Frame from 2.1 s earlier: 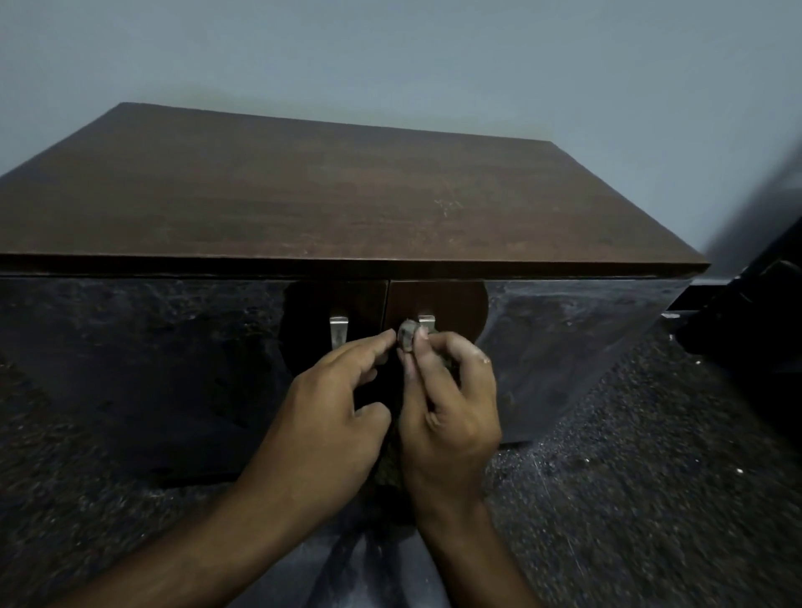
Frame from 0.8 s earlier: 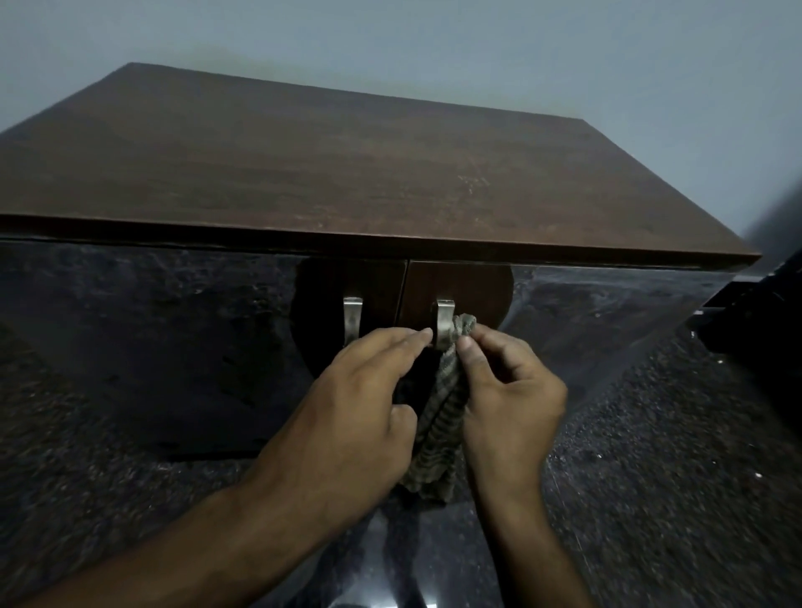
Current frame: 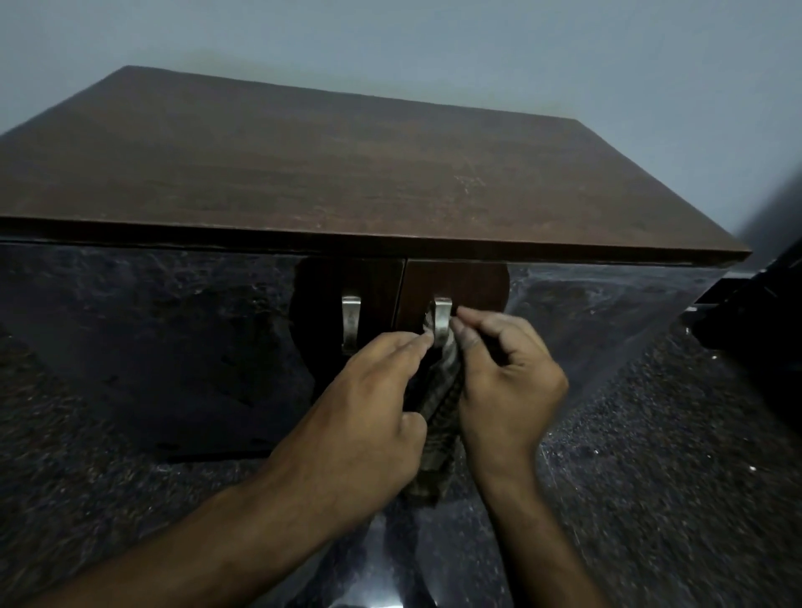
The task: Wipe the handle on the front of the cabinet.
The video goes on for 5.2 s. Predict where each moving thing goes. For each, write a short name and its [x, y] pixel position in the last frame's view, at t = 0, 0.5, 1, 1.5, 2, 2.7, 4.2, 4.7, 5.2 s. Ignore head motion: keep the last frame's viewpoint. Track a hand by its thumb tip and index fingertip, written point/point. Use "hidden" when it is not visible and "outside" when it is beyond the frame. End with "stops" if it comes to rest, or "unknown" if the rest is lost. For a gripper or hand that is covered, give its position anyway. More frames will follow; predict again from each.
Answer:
green checkered rag: [440, 406] [432, 415] [411, 396] [412, 402] [432, 412] [443, 400] [419, 387] [403, 381] [428, 376]
left hand: [416, 398]/[441, 310] [399, 394]/[425, 309] [394, 400]/[417, 308] [396, 406]/[430, 315] [413, 406]/[442, 312] [408, 397]/[439, 307] [407, 400]/[413, 301] [399, 391]/[414, 302] [405, 392]/[422, 307]
right hand: [461, 322]/[462, 312] [461, 335]/[458, 323] [421, 369]/[438, 358] [428, 370]/[432, 361] [458, 375]/[460, 360] [484, 329]/[488, 309] [442, 331]/[448, 310] [429, 323]/[435, 309] [461, 314]/[461, 292]

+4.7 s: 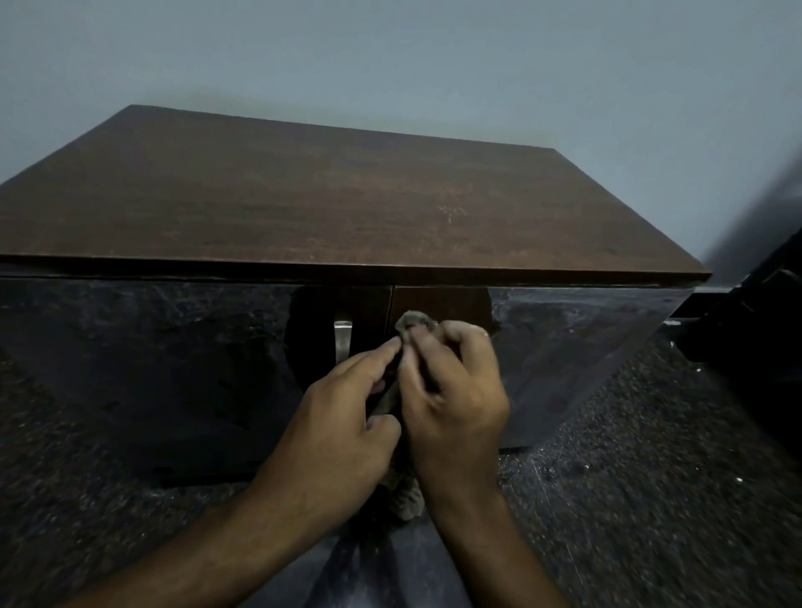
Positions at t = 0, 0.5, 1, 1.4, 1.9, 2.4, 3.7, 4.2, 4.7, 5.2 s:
green checkered rag: [393, 401] [417, 395] [403, 431] [389, 395] [391, 407] [402, 432] [395, 401] [394, 431] [401, 444] [381, 464]
left hand: [389, 411]/[403, 326] [395, 412]/[411, 330] [386, 416]/[402, 333] [380, 418]/[395, 332] [375, 419]/[388, 331] [387, 423]/[407, 332] [401, 423]/[418, 349] [376, 439]/[390, 353] [372, 448]/[384, 374] [375, 418]/[382, 418]
right hand: [417, 345]/[423, 331] [447, 336]/[446, 315] [425, 383]/[429, 378] [389, 394]/[394, 398] [397, 404]/[402, 404] [433, 385]/[434, 381] [417, 359]/[414, 342] [425, 378]/[422, 363] [425, 387]/[428, 380] [421, 453]/[407, 441]

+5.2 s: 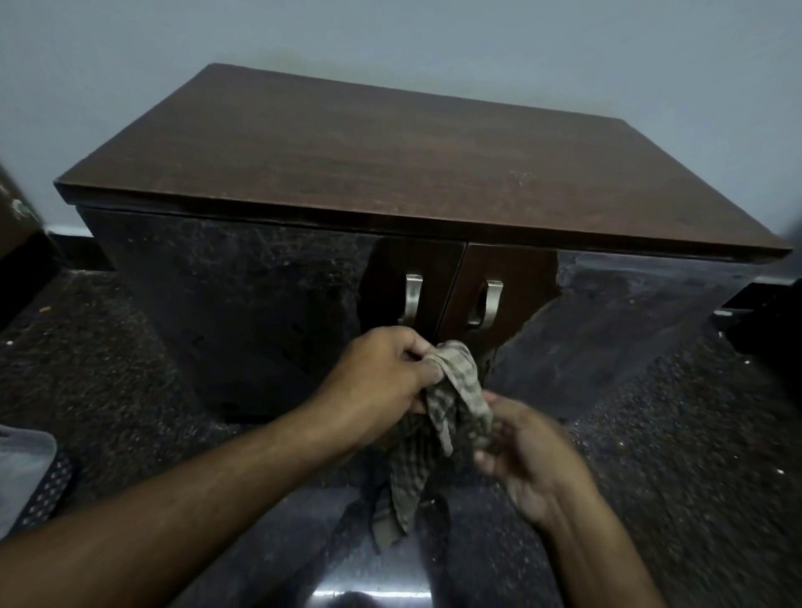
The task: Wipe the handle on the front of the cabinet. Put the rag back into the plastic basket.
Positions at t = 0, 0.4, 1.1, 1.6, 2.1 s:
green checkered rag: [439, 411] [435, 394] [141, 493] outside outside
left hand: [438, 367]/[445, 367] [429, 364]/[434, 364] [99, 482]/[116, 467] outside outside
right hand: [473, 406]/[459, 396] [454, 406]/[416, 383] [152, 456]/[137, 437] outside outside

